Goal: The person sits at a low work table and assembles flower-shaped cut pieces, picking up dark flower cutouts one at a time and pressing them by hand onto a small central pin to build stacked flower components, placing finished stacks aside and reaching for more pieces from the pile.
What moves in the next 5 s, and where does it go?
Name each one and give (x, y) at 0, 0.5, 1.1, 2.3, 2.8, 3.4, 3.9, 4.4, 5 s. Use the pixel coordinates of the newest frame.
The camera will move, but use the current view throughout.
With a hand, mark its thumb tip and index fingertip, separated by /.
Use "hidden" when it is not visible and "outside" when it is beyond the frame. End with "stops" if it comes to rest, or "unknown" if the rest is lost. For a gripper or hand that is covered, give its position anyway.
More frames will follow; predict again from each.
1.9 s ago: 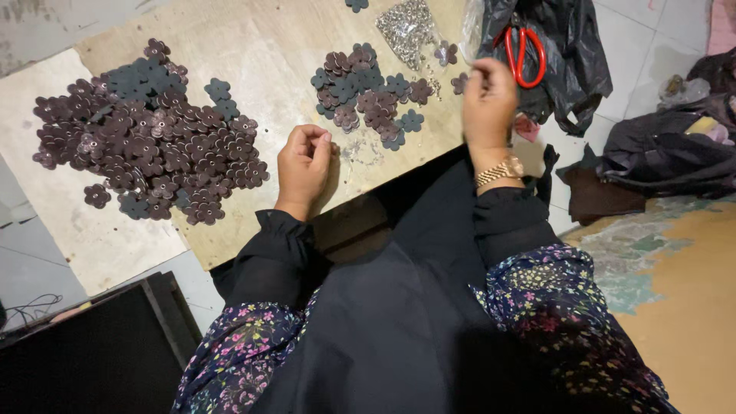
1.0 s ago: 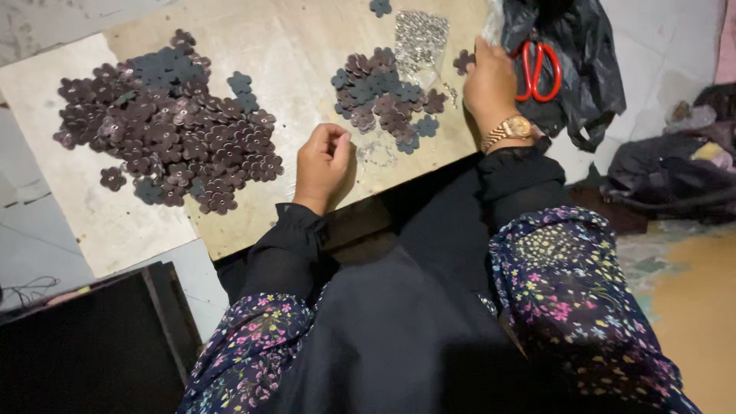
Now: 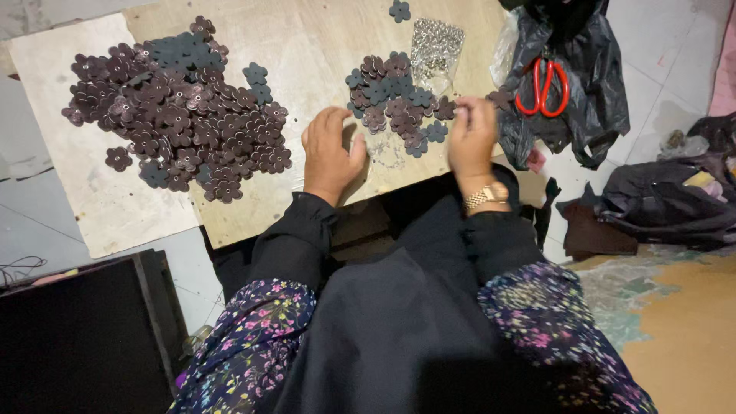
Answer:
dark brown flower cutout: (374, 118) (374, 118) (374, 118) (376, 120) (371, 121) (369, 122) (373, 126) (363, 125) (355, 126)
left hand: (361, 138)/(347, 114) (372, 135)/(341, 100) (374, 129)/(370, 113) (370, 128)/(369, 122) (379, 131)/(360, 121) (368, 128)/(361, 114) (364, 127)/(361, 123) (351, 124)/(351, 113) (348, 128)/(355, 126)
right hand: (463, 109)/(462, 100) (463, 102)/(467, 90) (469, 93)/(472, 87) (463, 90)/(466, 86) (462, 90)/(463, 84) (437, 115)/(439, 110) (384, 133)/(384, 128) (379, 133)/(378, 127) (359, 138)/(358, 129)

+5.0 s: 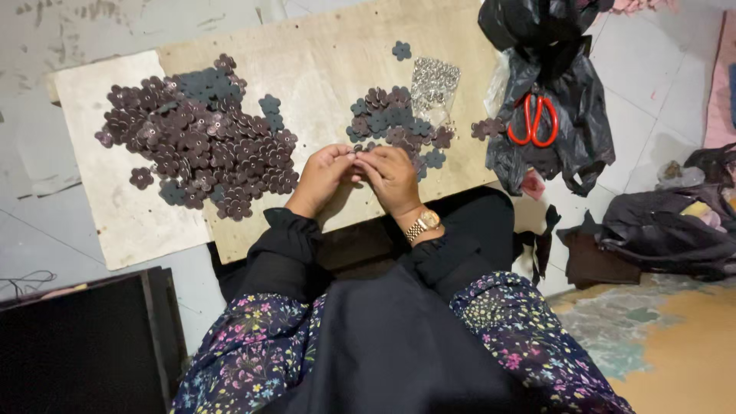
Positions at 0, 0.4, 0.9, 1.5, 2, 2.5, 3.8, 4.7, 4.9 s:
dark brown flower cutout: (359, 152) (357, 154) (361, 159) (359, 160) (358, 157) (361, 161) (360, 165) (231, 136) (213, 136)
left hand: (352, 154)/(359, 152) (353, 153)/(358, 154) (359, 158)/(362, 152) (360, 160)/(359, 154) (360, 160)/(359, 155) (363, 165)/(361, 160) (359, 167)/(356, 164) (234, 143)/(233, 135) (213, 141)/(207, 131)
right hand: (362, 163)/(361, 155) (362, 163)/(363, 159) (366, 157)/(370, 148) (368, 165)/(367, 156) (369, 166)/(368, 156) (467, 124)/(469, 111) (448, 126)/(451, 126) (455, 122)/(458, 119) (458, 123)/(460, 118)

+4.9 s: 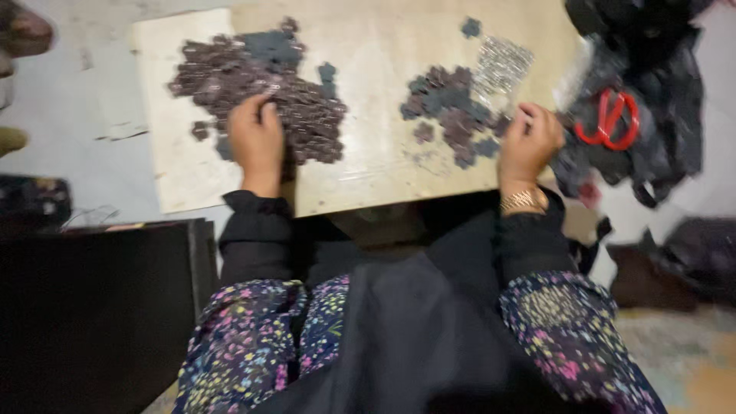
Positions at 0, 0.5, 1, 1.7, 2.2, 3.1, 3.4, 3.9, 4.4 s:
dark brown flower cutout: (423, 132) (423, 132) (422, 134) (420, 136) (394, 135) (394, 136) stops
left hand: (269, 102)/(264, 93) (414, 110)/(407, 96) (423, 115)/(426, 103) (401, 147)/(399, 136) (392, 139)/(392, 136) (390, 142)/(396, 138) stops
right hand: (520, 112)/(523, 107) (518, 111)/(521, 105) (518, 106)/(520, 100) (519, 110)/(522, 103) (404, 147)/(402, 138) (404, 149)/(401, 141) (405, 145)/(404, 139) stops

